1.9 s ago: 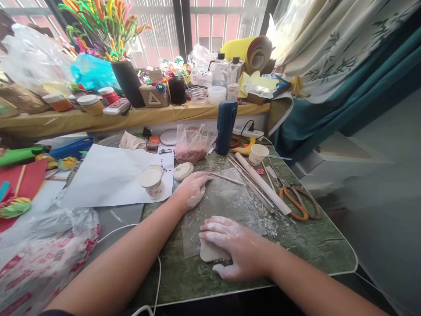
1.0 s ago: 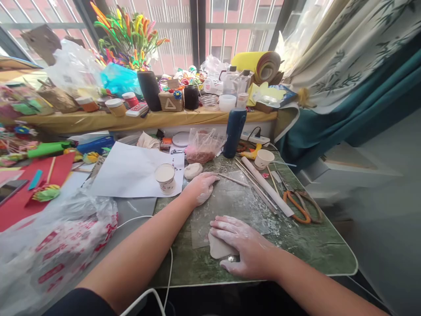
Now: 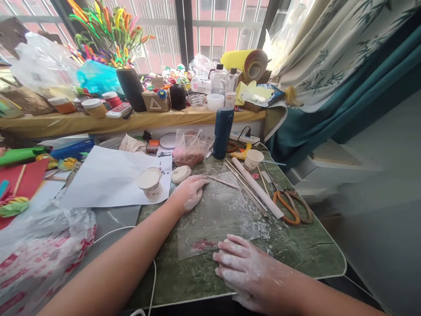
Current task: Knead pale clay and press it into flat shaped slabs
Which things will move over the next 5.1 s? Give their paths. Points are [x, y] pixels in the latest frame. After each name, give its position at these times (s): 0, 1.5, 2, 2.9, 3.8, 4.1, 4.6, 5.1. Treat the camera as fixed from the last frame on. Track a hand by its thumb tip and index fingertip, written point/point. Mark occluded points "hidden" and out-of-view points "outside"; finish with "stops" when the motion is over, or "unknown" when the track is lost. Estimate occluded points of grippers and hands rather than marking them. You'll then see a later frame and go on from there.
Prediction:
pale clay slab: hidden [218, 191] [196, 196] [204, 190] stops
left hand: [200, 188]/[210, 183] [200, 185]/[205, 181] [196, 185]/[197, 183] [206, 190]/[206, 180] stops
right hand: [236, 296]/[213, 275] [223, 181]/[222, 181] [208, 186]/[203, 180] [215, 186]/[215, 185] [208, 191]/[210, 181] [205, 189]/[207, 184] [215, 188]/[215, 192] [211, 191]/[216, 187]

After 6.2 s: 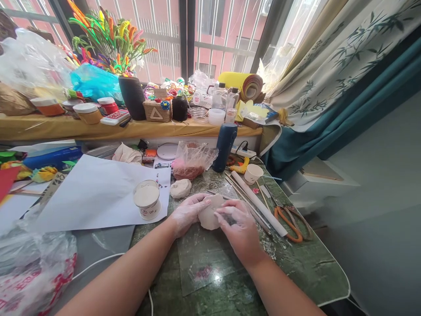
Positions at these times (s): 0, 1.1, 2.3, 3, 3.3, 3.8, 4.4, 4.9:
pale clay slab: [212, 212] [213, 209] [209, 208] [213, 210] [211, 211] [217, 221] [224, 221] [224, 221]
left hand: [214, 202]/[217, 200] [211, 195]/[214, 198] [211, 199]/[214, 197] [215, 206]/[214, 198] [217, 209]/[214, 199] [219, 222]/[218, 207] [246, 207]/[241, 185] [238, 190]/[230, 172]
right hand: [220, 214]/[217, 213] [249, 199]/[238, 185] [220, 204]/[218, 207] [221, 205]/[218, 216] [217, 209]/[218, 219] [244, 211]/[242, 208] [261, 211]/[257, 203] [270, 213]/[267, 208]

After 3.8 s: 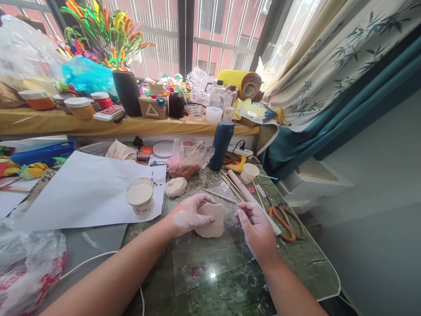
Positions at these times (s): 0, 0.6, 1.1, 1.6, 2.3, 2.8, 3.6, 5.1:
thin wooden rolling stick: [220, 196] [220, 196] [220, 196] [220, 196] [213, 193] [211, 208] [211, 216] [209, 223]
left hand: [214, 221]/[213, 206] [241, 207]/[237, 184] [234, 190]/[226, 171] [225, 190]/[221, 172] [207, 188]/[203, 194] [208, 210]/[214, 204] [204, 230]/[213, 219] [202, 243]/[207, 218]
right hand: [239, 211]/[237, 207] [256, 210]/[252, 203] [264, 213]/[261, 207] [264, 213]/[260, 208] [234, 205]/[229, 200] [230, 213]/[221, 211] [232, 230]/[220, 224] [230, 244]/[218, 233]

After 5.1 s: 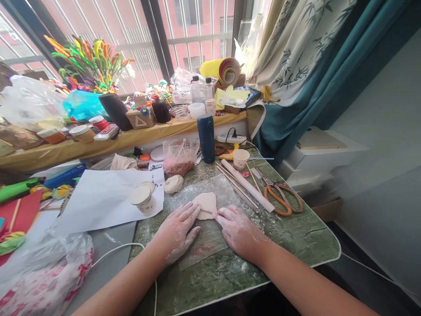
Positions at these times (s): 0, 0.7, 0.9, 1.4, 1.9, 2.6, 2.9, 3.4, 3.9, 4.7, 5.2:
pale clay slab: [206, 205] [206, 205] [206, 205] [206, 205] [205, 206] [208, 209] [213, 210] [213, 205] [210, 193] [205, 178] [204, 176]
thin wooden rolling stick: [207, 212] [209, 209] [209, 203] [209, 211] [224, 192] [225, 190] stops
left hand: [198, 229]/[202, 208] [203, 226]/[204, 203] [208, 219]/[207, 196] [200, 228]/[204, 202] [209, 223]/[204, 191] [218, 230]/[220, 192] [223, 219]/[223, 192] [224, 209]/[220, 188] [221, 194]/[214, 179] [215, 175]/[208, 165] [210, 186]/[202, 167]
right hand: [224, 227]/[213, 219] [220, 216]/[215, 211] [221, 204]/[217, 205] [223, 215]/[215, 213] [231, 204]/[225, 197] [231, 210]/[220, 194] [232, 210]/[221, 192] [231, 209]/[221, 192] [229, 209]/[220, 193] stops

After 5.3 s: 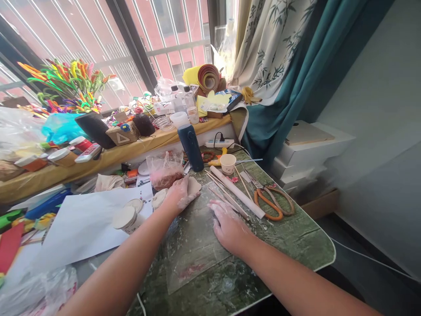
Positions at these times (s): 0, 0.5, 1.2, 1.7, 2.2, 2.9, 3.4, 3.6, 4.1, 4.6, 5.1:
pale clay slab: [193, 186] [193, 184] [191, 185] [193, 212] [189, 223] [210, 203] [207, 209] [205, 210] [174, 222] [176, 215] [167, 209]
left hand: [199, 194]/[190, 177] [200, 188]/[190, 174] [191, 182]/[189, 173] [188, 207]/[191, 199] [186, 222]/[188, 211] [190, 229]/[187, 206] [186, 208]/[187, 207] [186, 202]/[184, 202] [166, 201]/[191, 194] [157, 199]/[180, 189] [151, 194]/[173, 187]
right hand: [218, 222]/[208, 207] [218, 221]/[208, 206] [218, 220]/[209, 206] [204, 219]/[205, 202] [192, 219]/[192, 206] [215, 200]/[211, 191] [213, 203]/[208, 194] [213, 203]/[207, 196] [175, 249]/[172, 219] [222, 168]/[226, 170] [221, 173]/[229, 175]

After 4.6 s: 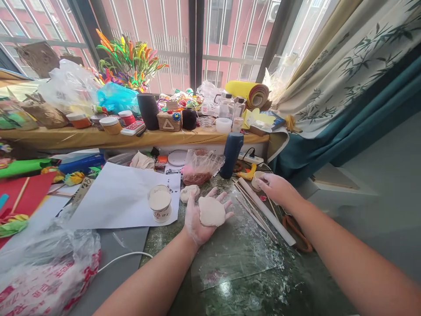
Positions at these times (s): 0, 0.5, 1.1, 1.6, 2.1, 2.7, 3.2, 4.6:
pale clay slab: [211, 212] [204, 203] [200, 201] [199, 200] [201, 201] stops
left hand: [194, 190]/[216, 188] [191, 183]/[210, 183] [187, 182]/[205, 180] [183, 183]/[201, 179] [187, 183]/[205, 180] [185, 183]/[205, 179] [185, 182]/[205, 179] [190, 183]/[208, 182]
right hand: [258, 181]/[259, 184] [251, 185]/[258, 189] [253, 180]/[257, 185] [206, 243]/[205, 220] [216, 260]/[209, 234] [262, 182]/[263, 181] [250, 186]/[258, 186] [227, 266]/[225, 235]

